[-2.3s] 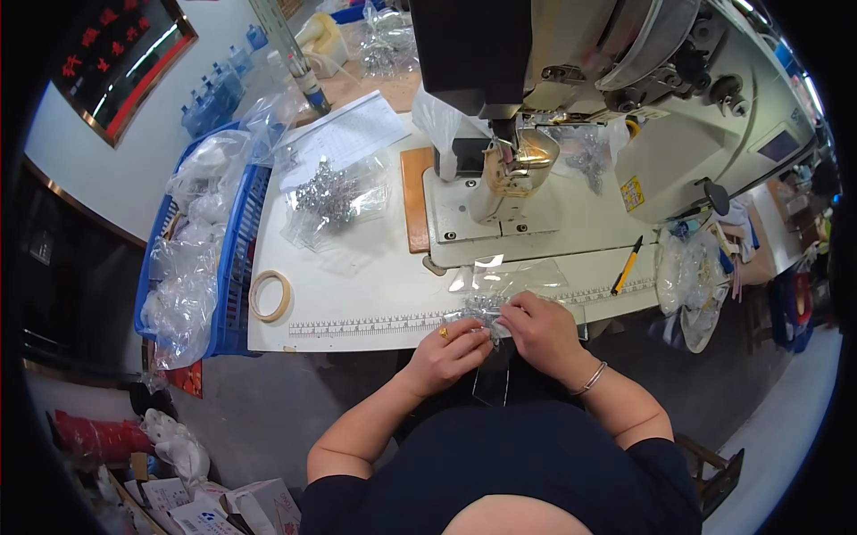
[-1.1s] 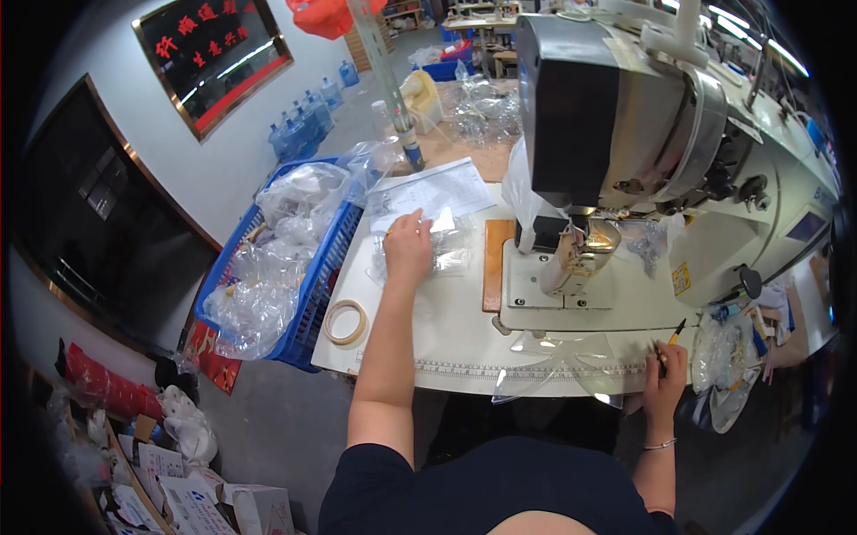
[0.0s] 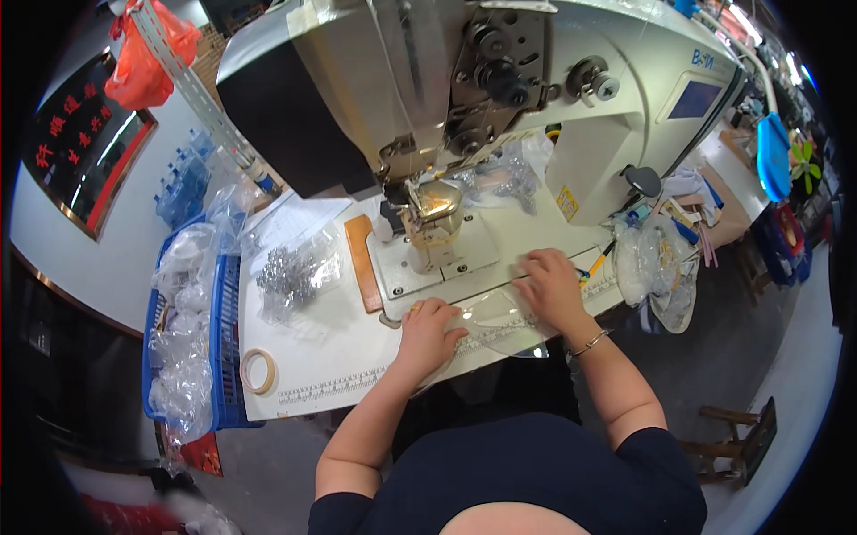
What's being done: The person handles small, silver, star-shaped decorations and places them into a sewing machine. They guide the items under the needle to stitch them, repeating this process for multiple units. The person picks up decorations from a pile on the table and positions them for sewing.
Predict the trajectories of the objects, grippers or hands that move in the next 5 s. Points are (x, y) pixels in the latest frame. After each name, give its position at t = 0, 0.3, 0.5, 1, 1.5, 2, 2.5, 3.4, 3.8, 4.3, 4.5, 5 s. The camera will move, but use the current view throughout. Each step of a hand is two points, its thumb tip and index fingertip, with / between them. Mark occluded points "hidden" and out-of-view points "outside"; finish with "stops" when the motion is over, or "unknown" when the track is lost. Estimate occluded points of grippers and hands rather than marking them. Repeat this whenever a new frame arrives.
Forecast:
clear plastic strap piece: (495, 322) (485, 332) (483, 326) (480, 327) (489, 327) (484, 323) (487, 320) (494, 327) (497, 326) (470, 330) (468, 338) (468, 338)
left hand: (463, 331)/(457, 312) (465, 335)/(458, 316) (467, 331)/(459, 312) (475, 330)/(469, 306) (478, 337)/(468, 309) (474, 340)/(462, 312) (491, 307)/(494, 294) (494, 309)/(493, 295) (494, 309)/(493, 305) (435, 361)/(436, 363) (288, 351)/(278, 345) (342, 324)/(334, 315)
right hand: (521, 284)/(526, 266) (493, 317)/(493, 303) (493, 315)/(493, 300) (497, 316)/(492, 301) (506, 315)/(505, 294) (501, 316)/(506, 291) (500, 315)/(508, 291) (503, 297)/(500, 303) (501, 295)/(503, 303) (486, 303)/(483, 288) (491, 285)/(488, 272) (514, 184)/(521, 186)

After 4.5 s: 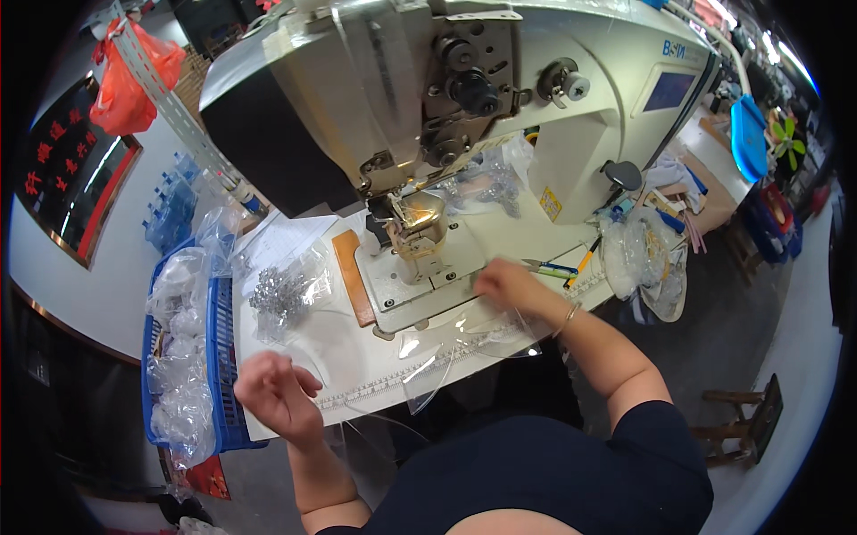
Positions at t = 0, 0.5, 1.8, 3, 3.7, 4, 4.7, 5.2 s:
silver butterfly decoration: hidden (493, 190) (419, 322) (426, 329) (426, 329) (428, 327) (421, 329) (421, 327)
clear plastic strap piece: (462, 345) (462, 345) (434, 353) stops
left hand: (285, 366)/(275, 362) (336, 338)/(328, 330) (410, 341)/(403, 330) (415, 343)/(406, 328) (415, 341)/(406, 327) (415, 343)/(410, 329) (412, 342)/(404, 330) (411, 341)/(403, 329)
right hand: (480, 289)/(477, 277) (496, 189)/(504, 190) (429, 334)/(427, 336) (437, 340)/(434, 340) (436, 337)/(432, 339) (438, 336)/(435, 339) (431, 338)/(433, 342) (431, 338)/(433, 341)

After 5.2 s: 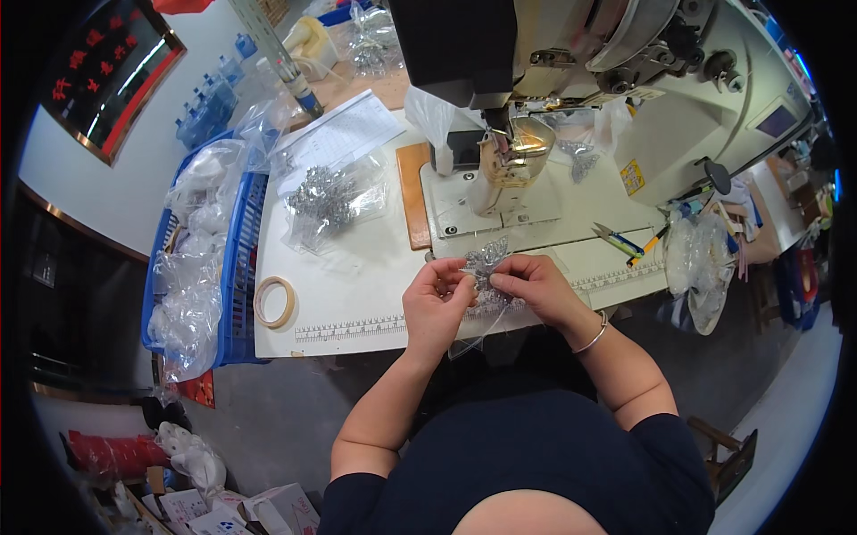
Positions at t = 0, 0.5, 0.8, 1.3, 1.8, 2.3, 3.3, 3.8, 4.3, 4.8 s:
left hand: (471, 278)/(464, 263) (471, 279)/(464, 263) (473, 278)/(465, 263) (473, 277)/(465, 262) (472, 277)/(465, 262) (472, 275)/(457, 254) (486, 288)/(488, 267) (487, 297)/(488, 266) stops

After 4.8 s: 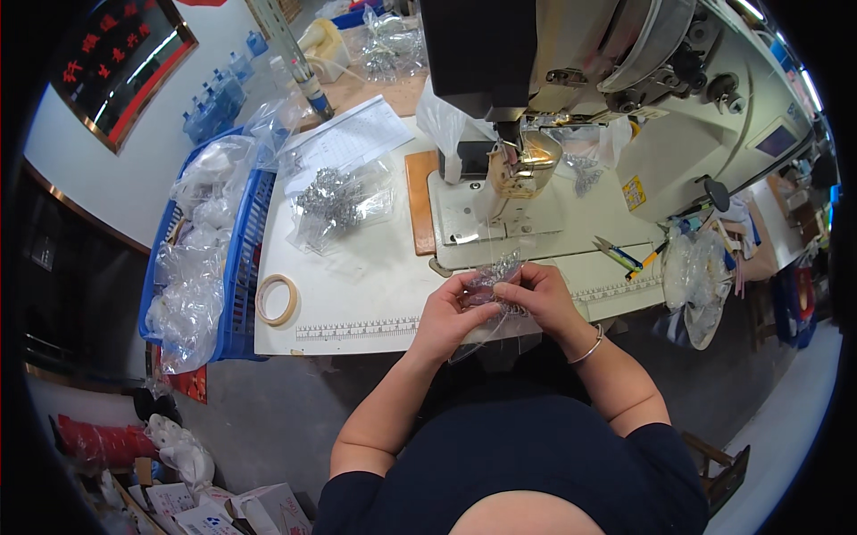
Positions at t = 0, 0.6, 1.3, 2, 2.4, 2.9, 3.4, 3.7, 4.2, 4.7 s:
silver butterfly decoration: (494, 280) (490, 293) (491, 299) (496, 305) (493, 294) (495, 293) (517, 258) (516, 190) (510, 176) (498, 167)
clear plastic strap piece: (491, 316) (489, 318) (489, 321) (488, 328) (486, 318) (487, 319) (509, 287) (506, 223) (498, 203) (485, 184)
left hand: (494, 303)/(489, 277) (489, 300)/(485, 292) (488, 309)/(488, 301) (493, 311)/(490, 308) (487, 307)/(486, 300) (495, 303)/(491, 297) (519, 272)/(523, 257) (511, 194)/(511, 198) (501, 174)/(502, 171) (493, 158)/(497, 151)
right hand: (498, 290)/(502, 293) (507, 298)/(501, 283) (508, 281)/(500, 276) (512, 317)/(505, 289) (555, 272)/(560, 244) (517, 298)/(522, 288) (537, 260)/(546, 258) (534, 196)/(542, 201) (533, 171)/(546, 180) (526, 157)/(535, 166)

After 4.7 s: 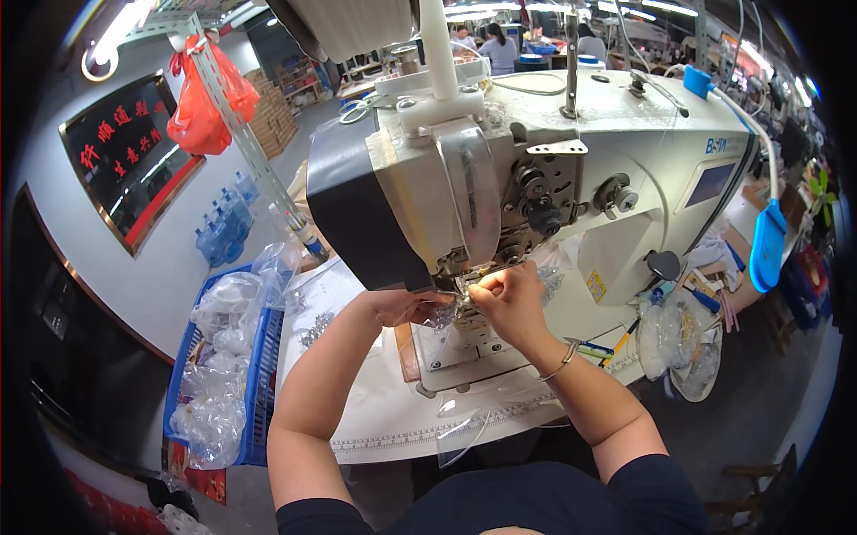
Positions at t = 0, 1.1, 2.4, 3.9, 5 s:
silver butterfly decoration: (455, 305) (457, 305) (454, 370) (423, 396) (418, 389)
clear plastic strap piece: (446, 321) (447, 323) (463, 383) (436, 422) (431, 409)
left hand: (450, 298)/(455, 289) (442, 270)/(454, 264) (460, 386)/(457, 369) (421, 433)/(411, 401) (404, 406)/(413, 377)
right hand: (476, 293)/(485, 298) (480, 291)/(484, 288) (481, 384)/(483, 382) (445, 397)/(448, 389) (437, 390)/(440, 387)

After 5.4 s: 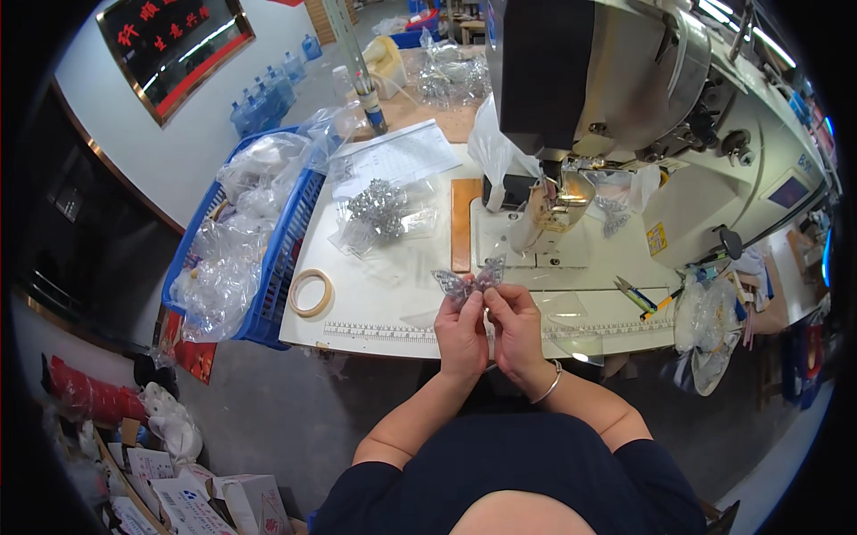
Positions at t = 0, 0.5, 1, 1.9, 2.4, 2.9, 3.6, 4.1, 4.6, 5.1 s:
silver butterfly decoration: (470, 284) (475, 291) (476, 293) (487, 303) (484, 305) (488, 302) (490, 300) (494, 297) (496, 301) (498, 304)
clear plastic strap piece: (485, 314) (494, 327) (497, 332) (504, 338) (502, 340) (501, 337) (504, 356) (503, 330) (510, 328) (517, 327)
left hand: (475, 297)/(469, 277) (477, 300)/(474, 284) (479, 305)/(476, 287) (495, 317)/(487, 293) (492, 316)/(484, 296) (496, 317)/(486, 297) (488, 327)/(501, 323) (488, 312)/(494, 281) unknown
right hand: (491, 297)/(493, 289) (511, 297)/(506, 282) (525, 292)/(509, 287) (512, 311)/(516, 302) (508, 307)/(513, 303) (513, 306)/(517, 303) (506, 328)/(491, 313) (522, 306)/(514, 285) (571, 262)/(565, 254) (541, 274)/(540, 258)

